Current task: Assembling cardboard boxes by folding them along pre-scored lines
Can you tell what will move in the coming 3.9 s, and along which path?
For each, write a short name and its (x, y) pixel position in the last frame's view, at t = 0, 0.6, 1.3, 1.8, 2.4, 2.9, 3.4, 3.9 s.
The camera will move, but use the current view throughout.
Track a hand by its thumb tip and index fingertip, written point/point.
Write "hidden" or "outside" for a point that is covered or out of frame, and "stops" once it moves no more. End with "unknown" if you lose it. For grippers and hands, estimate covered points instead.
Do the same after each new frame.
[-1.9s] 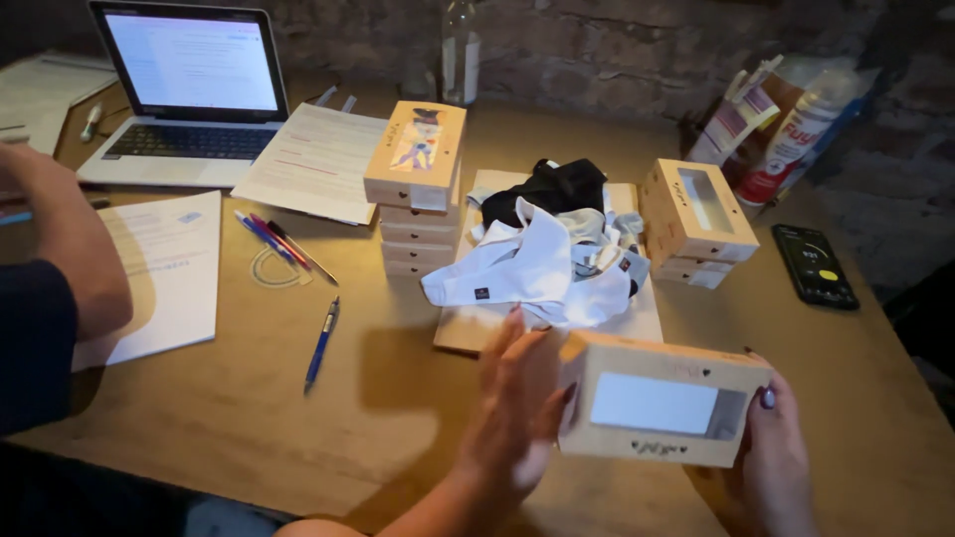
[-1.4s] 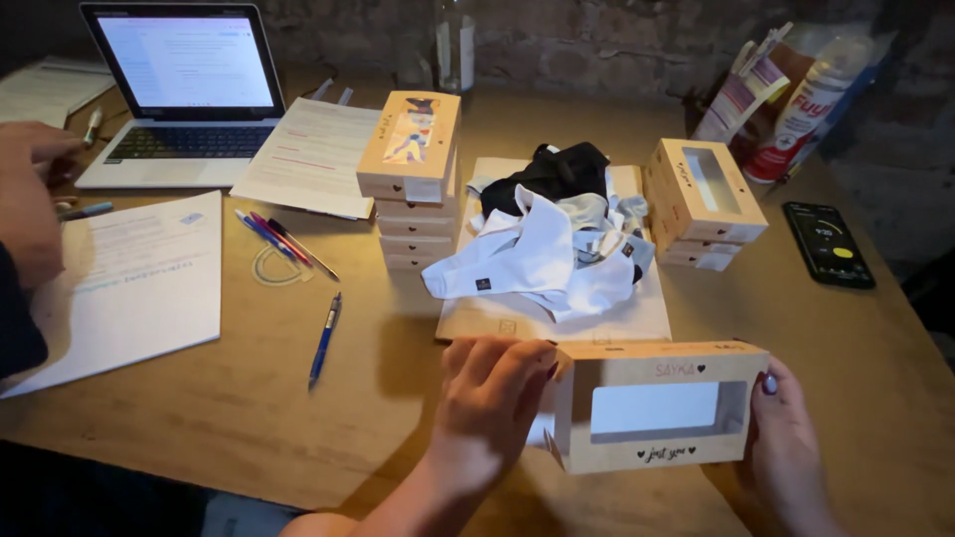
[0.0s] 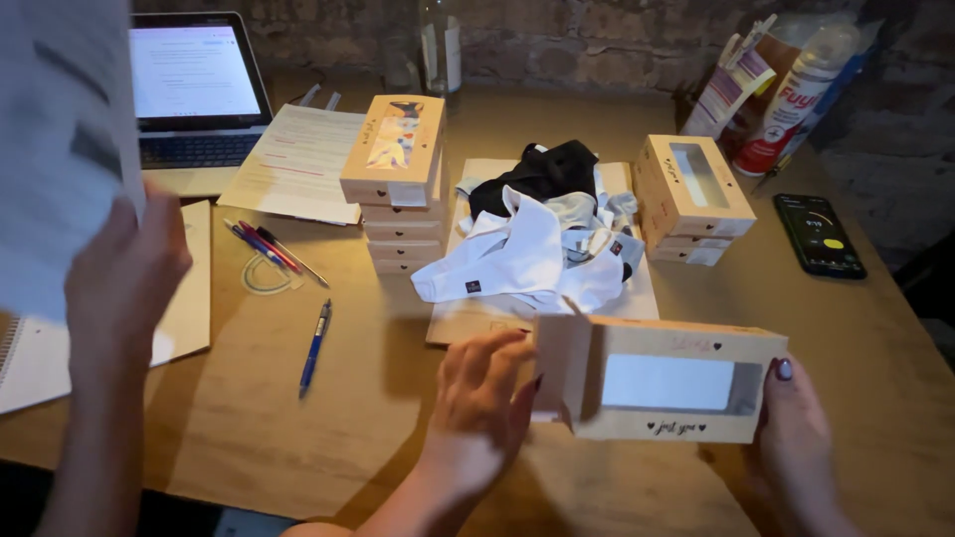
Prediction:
kraft cardboard window box: (668, 382) (697, 356) (654, 360) (586, 363) (558, 358) (563, 364) (553, 362) (549, 355)
left hand: (528, 383)/(530, 351) (554, 397)/(566, 398) (533, 386)/(541, 389) (563, 412)/(595, 380) (548, 398)/(571, 376) (553, 400)/(578, 378) (517, 386)/(555, 357) (521, 386)/(558, 360)
right hand: (773, 365)/(747, 346) (805, 358)/(782, 346) (740, 377)/(721, 353) (685, 435)/(681, 409) (658, 420)/(684, 386) (681, 422)/(700, 408) (689, 430)/(690, 433) (658, 421)/(656, 405)

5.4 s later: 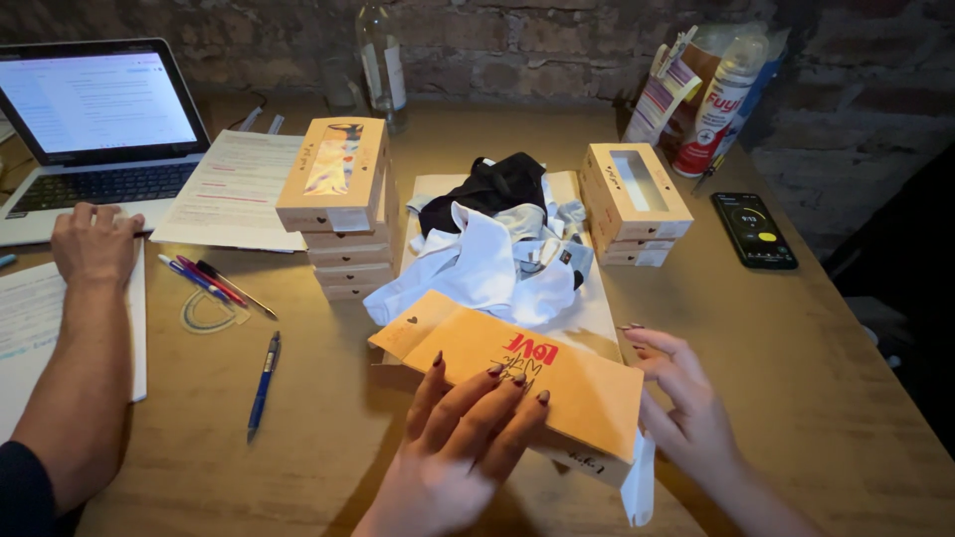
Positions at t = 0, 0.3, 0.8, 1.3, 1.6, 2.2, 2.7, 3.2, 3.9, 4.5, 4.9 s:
kraft cardboard window box: (525, 391) (520, 384) (512, 386) (515, 392) (517, 382) (473, 340) (539, 398) (550, 399) (612, 470) (761, 391) (860, 374)
left hand: (523, 414)/(536, 404) (520, 419)/(539, 401) (509, 422)/(532, 389) (525, 432)/(544, 397) (512, 418)/(533, 394) (416, 381)/(406, 332) (494, 408)/(508, 375) (494, 410)/(514, 386) (524, 476)/(532, 470) (430, 375)/(452, 365) (442, 385)/(465, 376)
right hand: (636, 387)/(626, 389) (627, 400)/(641, 368) (638, 429)/(609, 428) (625, 461)/(615, 452) (635, 415)/(677, 346) (610, 416)/(597, 353) (591, 428)/(580, 376) (587, 434)/(581, 375) (668, 371)/(647, 372) (870, 419)/(878, 397) (944, 448)/outside

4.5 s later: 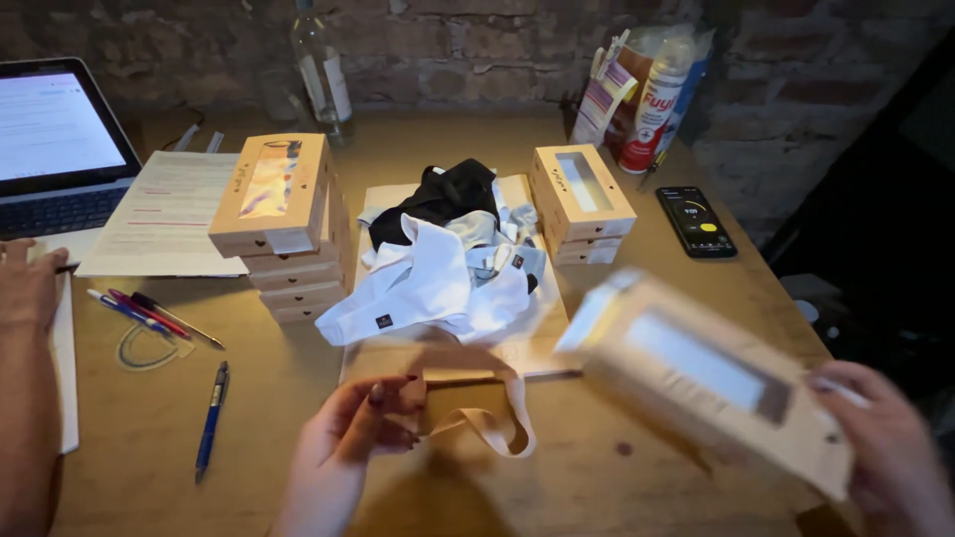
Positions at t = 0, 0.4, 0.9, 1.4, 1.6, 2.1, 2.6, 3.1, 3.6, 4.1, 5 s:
kraft cardboard window box: (704, 382) (794, 355) (750, 358) stops
kraft cardboard window box: (582, 192) (582, 192) (582, 192) (582, 192) (569, 194) (526, 305) (521, 388) (536, 391) (551, 394) stops
left hand: (382, 397)/(406, 384) (393, 408)/(419, 395) (407, 419)/(429, 411) (416, 413)/(432, 415) (415, 411)/(431, 418) (374, 391)/(390, 354) (450, 419)/(440, 367) (435, 414)/(440, 365) (476, 443)/(466, 384) (472, 443)/(462, 387) (464, 437)/(455, 373)
right hand: (808, 395)/(814, 374) (875, 414)/(889, 395) (788, 360)/(837, 323) (588, 259)/(590, 203) (609, 248)/(589, 216) (610, 375)/(597, 317) (625, 393)/(642, 321) (652, 351)/(623, 339) (664, 346)/(642, 335) (667, 349)/(648, 329) (661, 358)/(648, 340)

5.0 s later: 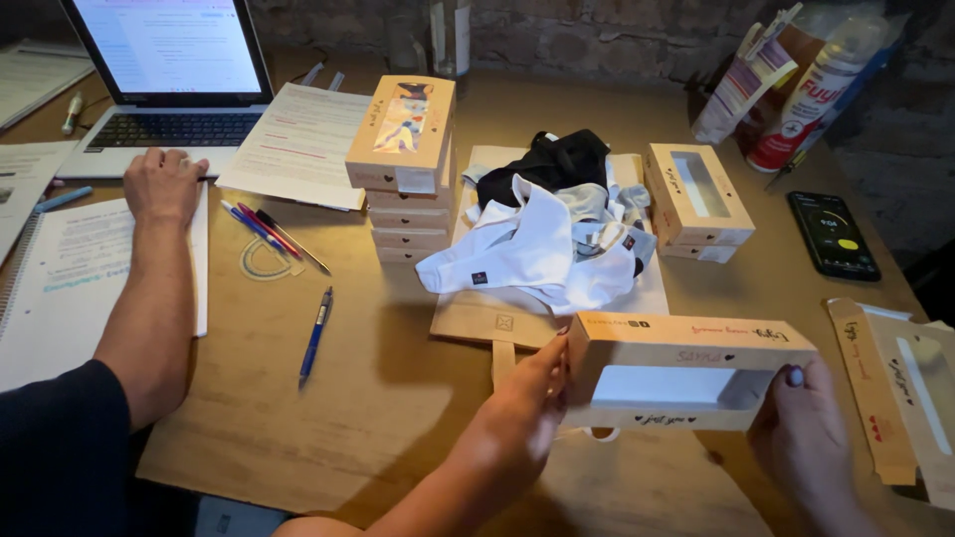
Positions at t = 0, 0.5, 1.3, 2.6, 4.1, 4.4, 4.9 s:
kraft cardboard window box: (680, 374) (670, 378) (667, 399) (667, 402) (673, 394) (673, 398) (680, 385)
left hand: (557, 402)/(561, 337) (547, 396)/(555, 335) (543, 371)/(556, 381) (548, 401)/(568, 378) (557, 387)/(552, 363) (556, 389)/(568, 374) (568, 396)/(539, 354)
right hand: (782, 370)/(768, 348) (767, 368)/(749, 348) (758, 367)/(731, 355) (762, 392)/(750, 359) (776, 386)/(768, 347) (771, 395)/(767, 345) (775, 365)/(751, 345)

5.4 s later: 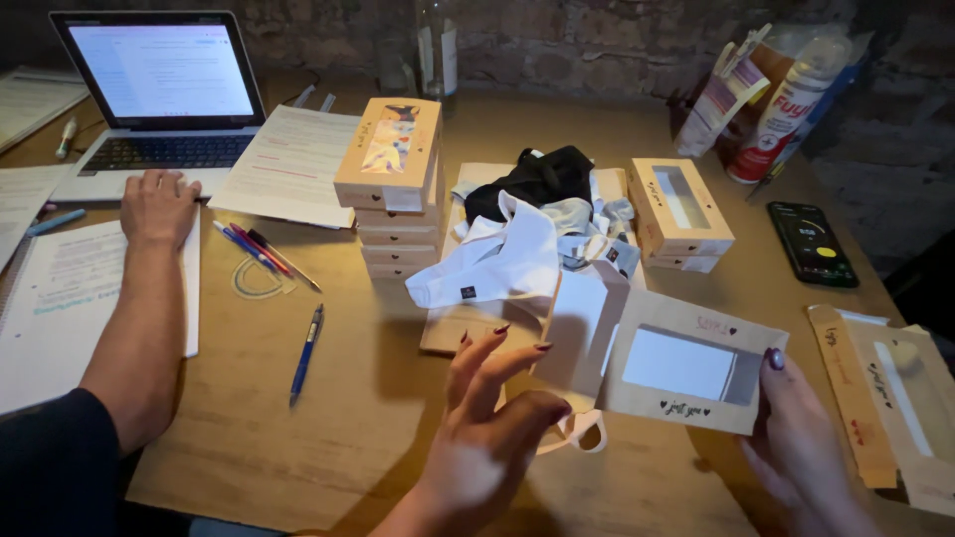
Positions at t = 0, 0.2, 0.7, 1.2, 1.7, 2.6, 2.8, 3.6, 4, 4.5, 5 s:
kraft cardboard window box: (686, 364) (678, 360) (645, 357) (593, 393) (581, 389) (590, 399) (589, 398) (582, 397) (585, 399) (571, 377) (606, 413)
left hand: (550, 407)/(558, 413) (557, 411)/(557, 400) (530, 384)/(531, 371) (597, 443)/(624, 422) (567, 417)/(585, 400) (588, 423)/(604, 418) (588, 423)/(602, 415) (581, 412)/(591, 394) (580, 410)/(589, 398) (559, 408)/(572, 386) (603, 431)/(606, 420)
right hand: (767, 354)/(733, 337) (760, 359)/(729, 342) (728, 379)/(698, 358) (682, 492)/(700, 444) (673, 482)/(727, 432) (683, 502)/(722, 475) (692, 491)/(724, 470) (707, 474)/(732, 489) (723, 484)/(708, 474) (726, 482)/(708, 462) (709, 498)/(706, 477)

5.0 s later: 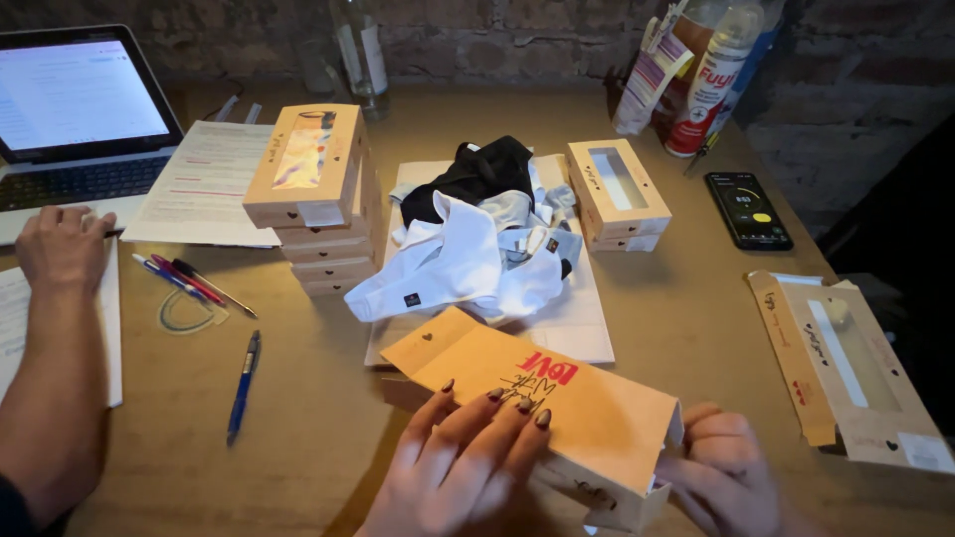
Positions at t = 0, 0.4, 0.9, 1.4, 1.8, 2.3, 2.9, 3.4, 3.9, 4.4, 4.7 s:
kraft cardboard window box: (546, 412) (541, 408) (544, 411) (533, 392) (519, 381) (530, 373) (512, 402) (473, 417) (649, 255) (880, 334) (859, 360)
left hand: (538, 434)/(537, 424) (540, 436)/(536, 426) (534, 447)/(538, 435) (541, 422)/(550, 411) (536, 434)/(550, 406) (549, 444)/(563, 421) (573, 449)/(573, 429) (532, 473)/(536, 439) (527, 480)/(536, 496) (460, 400)/(464, 378) (535, 456)/(542, 449)
right hand: (658, 481)/(653, 461) (657, 496)/(654, 466) (675, 427)/(686, 424) (664, 419)/(650, 421) (644, 492)/(623, 471) (632, 476)/(628, 460) (621, 473)/(637, 446) (593, 484)/(595, 463) (777, 359)/(769, 353) outside (938, 384)/outside

